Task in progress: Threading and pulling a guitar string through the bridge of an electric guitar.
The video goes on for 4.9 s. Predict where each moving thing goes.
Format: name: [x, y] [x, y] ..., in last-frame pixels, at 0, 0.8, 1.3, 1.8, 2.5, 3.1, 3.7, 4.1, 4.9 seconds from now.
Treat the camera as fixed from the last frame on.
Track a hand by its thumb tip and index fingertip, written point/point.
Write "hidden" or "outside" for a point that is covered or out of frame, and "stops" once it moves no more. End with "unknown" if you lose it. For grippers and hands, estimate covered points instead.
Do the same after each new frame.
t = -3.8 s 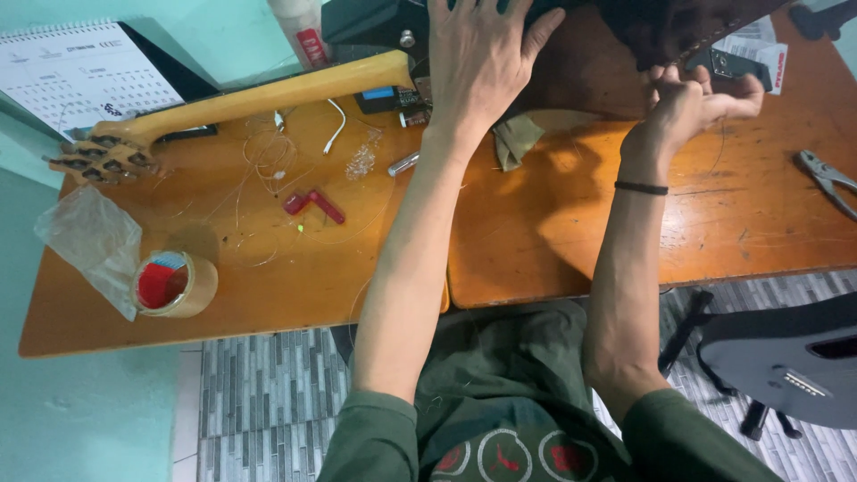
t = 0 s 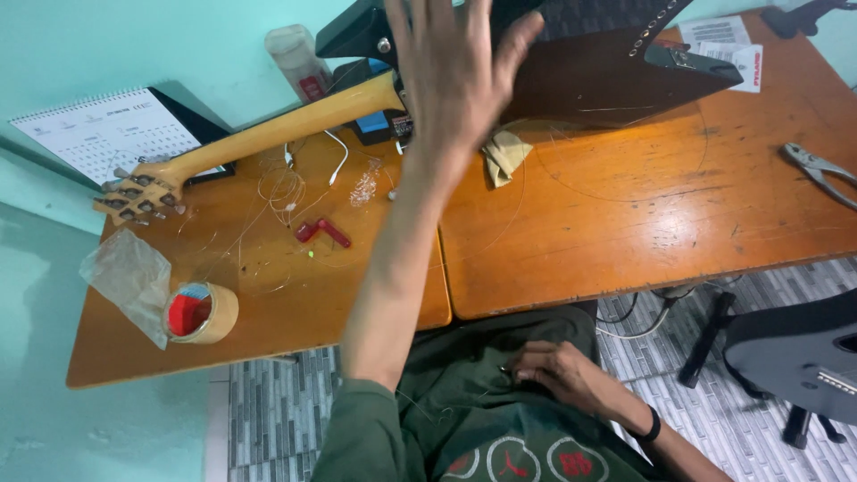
thin metal guitar string: [469, 404] [475, 331] [508, 336] [586, 311] [623, 131] [629, 140] [633, 110] [637, 116] [634, 108]
right hand: [520, 375]/[516, 381] [614, 218]/[605, 223] [720, 126]/[709, 144] [692, 95]/[682, 114] [711, 161]/[720, 62] [701, 74]/[701, 57] [632, 110]/[642, 100] [632, 120]/[654, 109] [646, 117]/[645, 130]

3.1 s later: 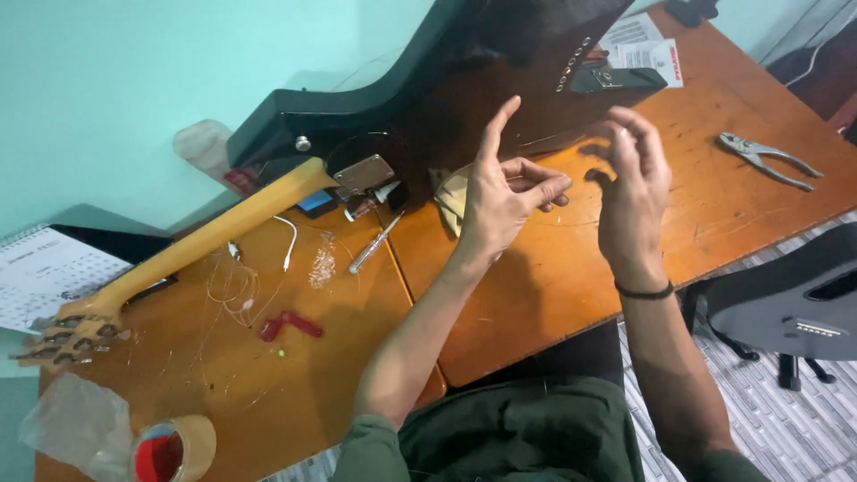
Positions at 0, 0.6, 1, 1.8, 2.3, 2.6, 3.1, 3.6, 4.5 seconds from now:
thin metal guitar string: [568, 195] [564, 168] [570, 177] [568, 185] [585, 208] [581, 212] [586, 226] [634, 204] [606, 233]
left hand: [569, 182]/[517, 102] [568, 190]/[561, 139] [566, 178]/[562, 162] [556, 195]/[546, 172] [588, 214]/[559, 180] [589, 208]/[564, 201] [590, 218]/[560, 209] [545, 239]/[526, 153] [596, 266]/[583, 200]
right hand: [617, 130]/[612, 109] [564, 169]/[569, 158] [567, 183]/[584, 167] [582, 190]/[583, 200] [600, 195]/[604, 214] [593, 210]/[598, 223] [594, 220]/[600, 238] [668, 206]/[669, 223] [629, 224]/[630, 237]

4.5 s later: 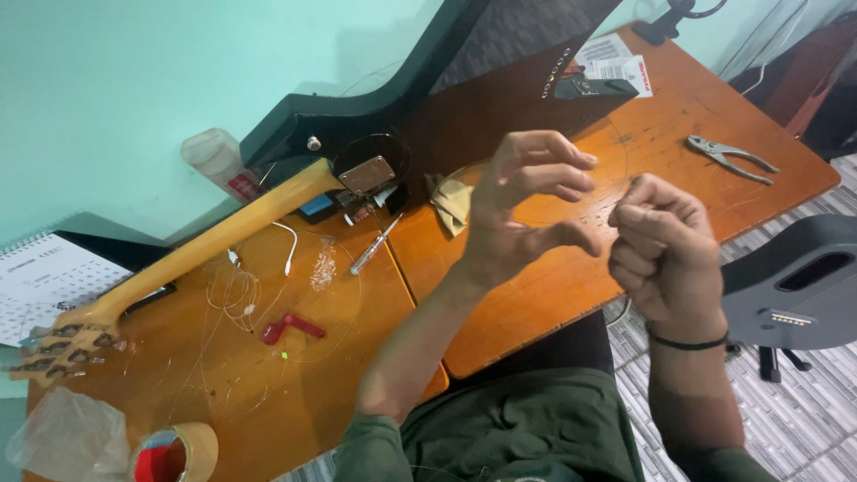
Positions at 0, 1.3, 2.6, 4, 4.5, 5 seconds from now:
thin metal guitar string: [607, 221] [607, 223] [644, 215] [552, 218] stops
left hand: [600, 248]/[586, 186] [604, 227]/[585, 209] [561, 215]/[561, 146] [552, 209]/[535, 210] [539, 196]/[533, 208] [549, 200]/[533, 206]
right hand: [629, 211]/[630, 223] [620, 217]/[626, 241] [669, 210]/[673, 229] [565, 220]/[552, 215] [551, 233]/[552, 210] [558, 223]/[559, 218]

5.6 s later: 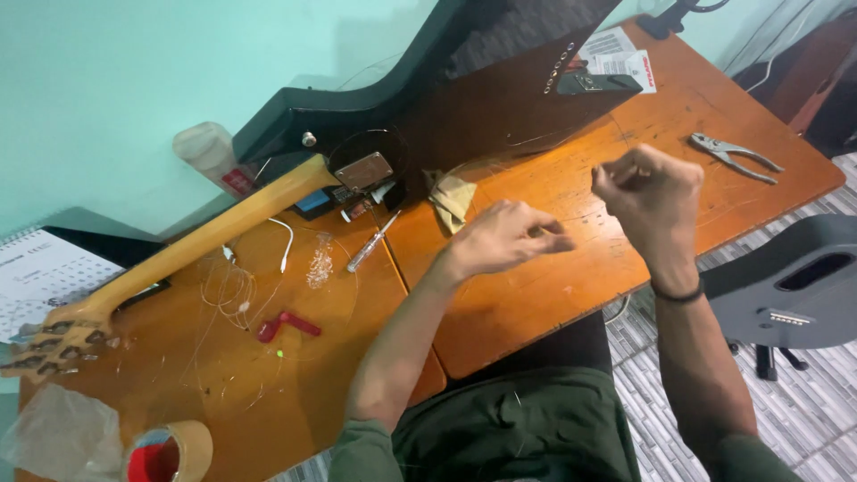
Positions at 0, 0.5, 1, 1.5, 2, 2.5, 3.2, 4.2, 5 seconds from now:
thin metal guitar string: [581, 221] [544, 189] stops
left hand: [562, 240]/[567, 240] [530, 207]/[535, 201] [529, 205]/[532, 199] [534, 208]/[535, 198] [535, 205]/[535, 190] [536, 208]/[534, 186] [537, 207]/[536, 187] [537, 204]/[537, 187] [539, 206]/[543, 192]
right hand: [599, 169]/[608, 175] [576, 123]/[582, 134] [575, 119]/[574, 122] [576, 113]/[573, 123] [566, 113]/[566, 113] [564, 108]/[567, 111] [564, 105]/[560, 106] [582, 109]/[579, 121] [580, 112]/[576, 114]

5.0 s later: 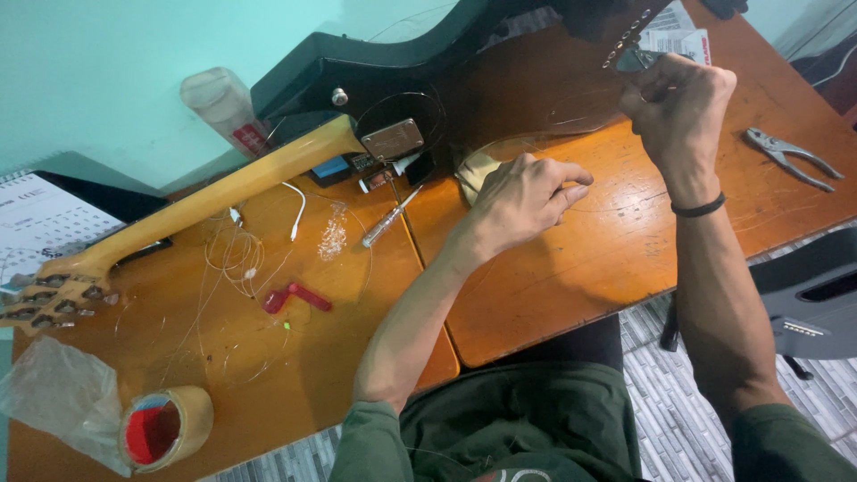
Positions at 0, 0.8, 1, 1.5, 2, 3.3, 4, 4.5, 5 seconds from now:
right hand: [639, 93]/[634, 95] [631, 86]/[620, 80] [625, 85]/[617, 83] [627, 87]/[617, 83] [632, 81]/[623, 84] [646, 88]/[642, 105] [627, 86]/[620, 84] [638, 71]/[626, 85] [637, 79]/[625, 91]

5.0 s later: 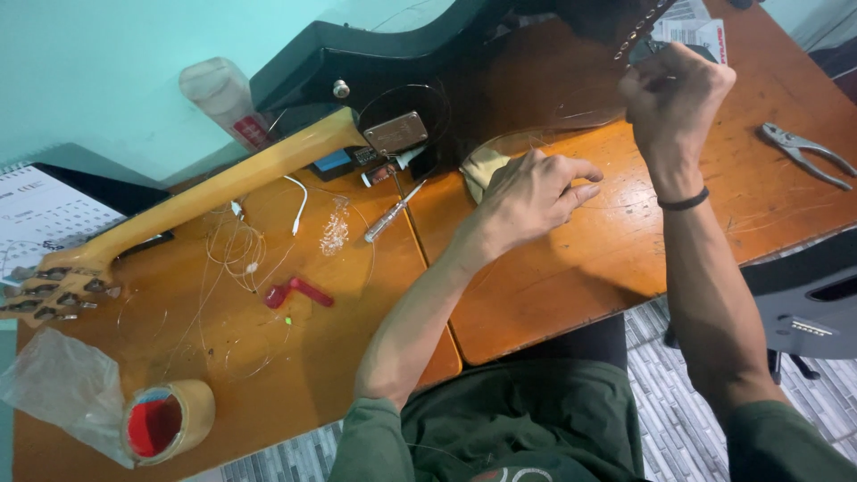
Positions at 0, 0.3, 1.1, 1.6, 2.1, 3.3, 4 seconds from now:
thin metal guitar string: [601, 179] [602, 178] [602, 180] [601, 177] [604, 150] [622, 104] [636, 110]
left hand: [597, 190]/[599, 174] [596, 189]/[600, 173] [597, 190]/[600, 174] [596, 189]/[599, 174] [604, 163]/[599, 152] [626, 109]/[628, 115] [633, 114]/[634, 111]
right hand: [650, 70]/[637, 82] [657, 63]/[648, 84] [641, 73]/[628, 80] [638, 74]/[627, 81] [633, 66]/[624, 73] [626, 79]/[620, 87] [639, 62]/[631, 72]

